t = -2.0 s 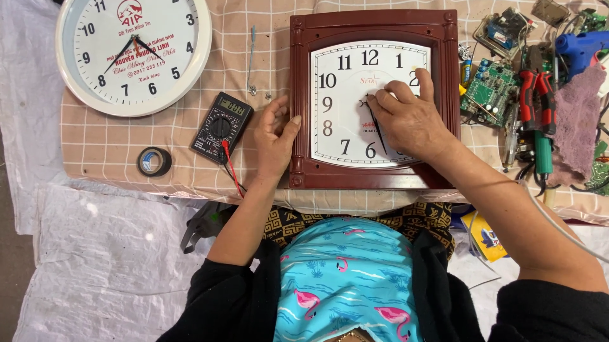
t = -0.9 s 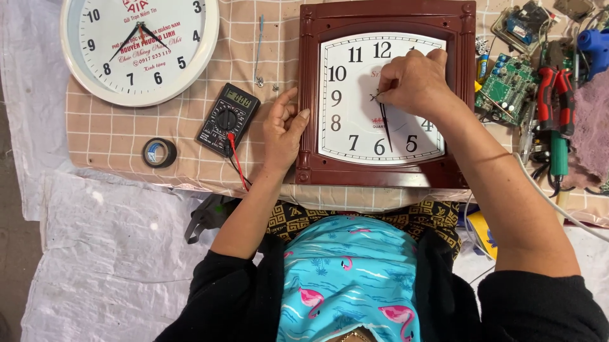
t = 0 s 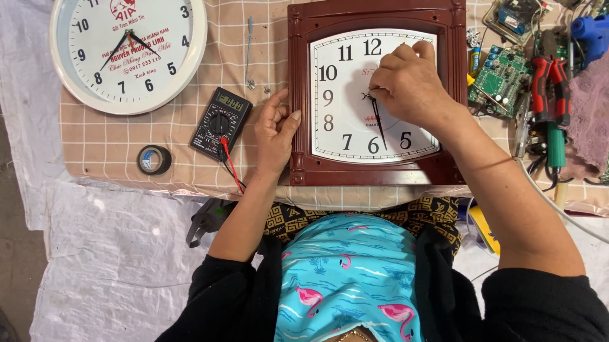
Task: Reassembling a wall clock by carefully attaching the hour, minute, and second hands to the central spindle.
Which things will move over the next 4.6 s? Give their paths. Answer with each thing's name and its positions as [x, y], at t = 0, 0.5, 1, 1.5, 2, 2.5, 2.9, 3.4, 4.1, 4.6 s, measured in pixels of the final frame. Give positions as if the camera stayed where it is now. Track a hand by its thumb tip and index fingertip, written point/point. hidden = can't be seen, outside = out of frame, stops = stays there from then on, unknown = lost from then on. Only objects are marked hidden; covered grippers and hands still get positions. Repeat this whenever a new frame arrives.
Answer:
square wall clock with red-brown frame: [377, 93] [379, 94] [378, 94] [378, 95] [387, 88] [388, 86] [385, 89] stops
left hand: [298, 116]/[287, 91] [301, 118]/[288, 92] [301, 119]/[288, 92] [300, 118]/[288, 93] [359, 126]/[364, 97] [368, 115]/[384, 87] [366, 110]/[382, 93] [358, 98]/[376, 96] [372, 89]/[370, 89] [377, 95]/[384, 90]
right hand: [376, 85]/[377, 87] [374, 87]/[380, 88] [375, 85]/[377, 89] [369, 86]/[383, 90] [386, 165]/[391, 135] [384, 176]/[392, 140] [385, 190]/[385, 146] stops

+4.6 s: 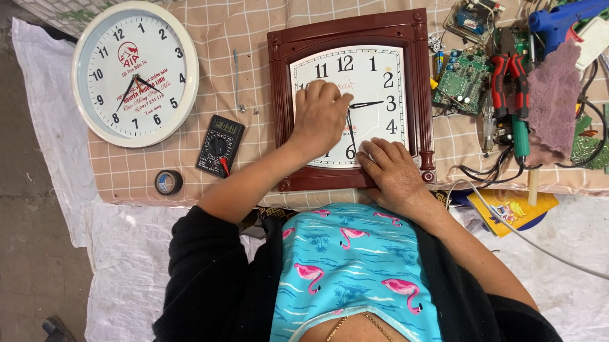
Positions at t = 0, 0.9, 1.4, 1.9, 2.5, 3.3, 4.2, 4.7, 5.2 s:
left hand: [343, 107]/[349, 101] [334, 142]/[334, 113] [336, 138]/[332, 109] [341, 128]/[333, 100] [337, 124]/[334, 95] [329, 117]/[343, 95] [329, 131]/[338, 106] stops
right hand: [368, 192]/[359, 157] [357, 126]/[347, 103] [356, 127]/[345, 103] [355, 127]/[347, 105] [356, 126]/[346, 105] [356, 132]/[346, 104] [355, 130]/[345, 106] [357, 125]/[345, 107] [371, 104]/[364, 88]

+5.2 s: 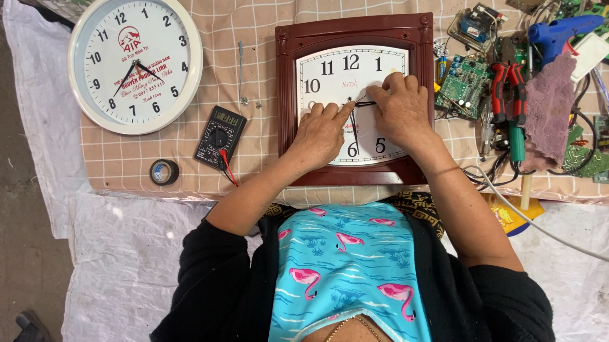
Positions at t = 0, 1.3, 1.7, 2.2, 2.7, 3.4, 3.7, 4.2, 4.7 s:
left hand: [339, 133]/[349, 106] [338, 129]/[349, 104] [339, 124]/[350, 102] [336, 116]/[352, 103] [332, 109]/[354, 97] [336, 109]/[356, 100] [325, 120]/[356, 100] [324, 126]/[333, 118] [325, 126]/[332, 121]
right hand: [379, 109]/[373, 93] [378, 112]/[374, 106] [368, 133]/[365, 119] [357, 144]/[350, 122] [358, 131]/[352, 109] [339, 135]/[349, 102] [367, 100]/[368, 97] [330, 98]/[346, 115] [333, 99]/[350, 110]

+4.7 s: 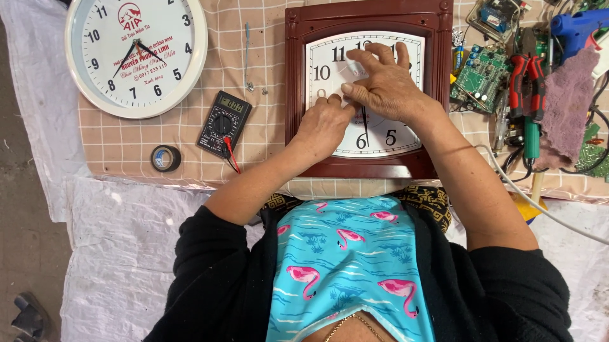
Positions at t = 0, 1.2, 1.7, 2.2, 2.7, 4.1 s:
left hand: [334, 115]/[342, 110] [333, 113]/[364, 91] [333, 121]/[358, 104] [332, 131]/[349, 109] [337, 139]/[350, 116] [303, 137]/[287, 107]
right hand: [345, 86]/[360, 99] [374, 79]/[370, 85] [376, 92]/[367, 89] [367, 101]/[361, 94] [375, 92]/[375, 94] [361, 95]/[366, 91]

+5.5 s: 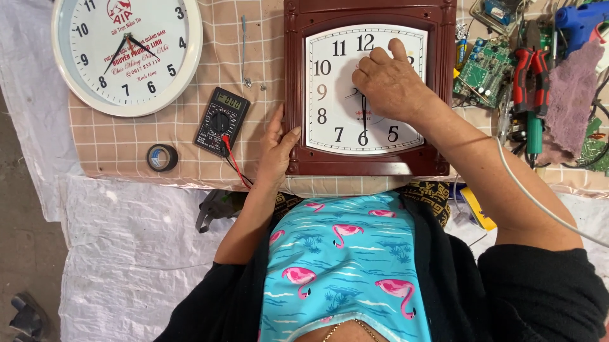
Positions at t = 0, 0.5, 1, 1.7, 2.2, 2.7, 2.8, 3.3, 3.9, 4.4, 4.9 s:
right hand: [374, 82]/[367, 80] [371, 82]/[366, 78] [372, 83]/[370, 80] [379, 87]/[368, 84] [383, 97]/[369, 86] [374, 105]/[361, 87] [378, 97]/[366, 94] [369, 83]/[368, 72] [364, 90]/[364, 75] [366, 82]/[359, 58] [376, 75]/[370, 75]

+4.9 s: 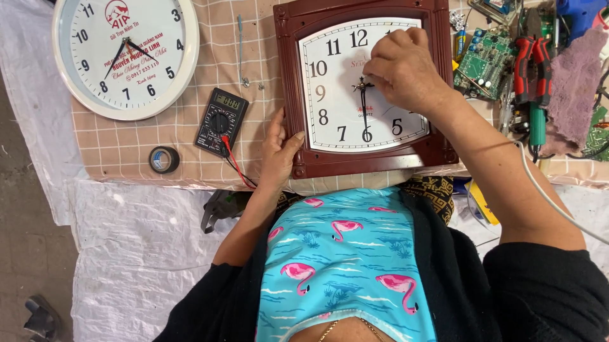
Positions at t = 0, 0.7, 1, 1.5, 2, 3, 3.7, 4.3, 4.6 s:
right hand: [373, 72]/[367, 72] [372, 80]/[367, 81] [374, 84]/[363, 82] [366, 81]/[365, 78] [359, 78]/[367, 77] [374, 81]/[370, 77] [367, 78]/[369, 79] [373, 70]/[370, 69] [368, 79]/[368, 79]

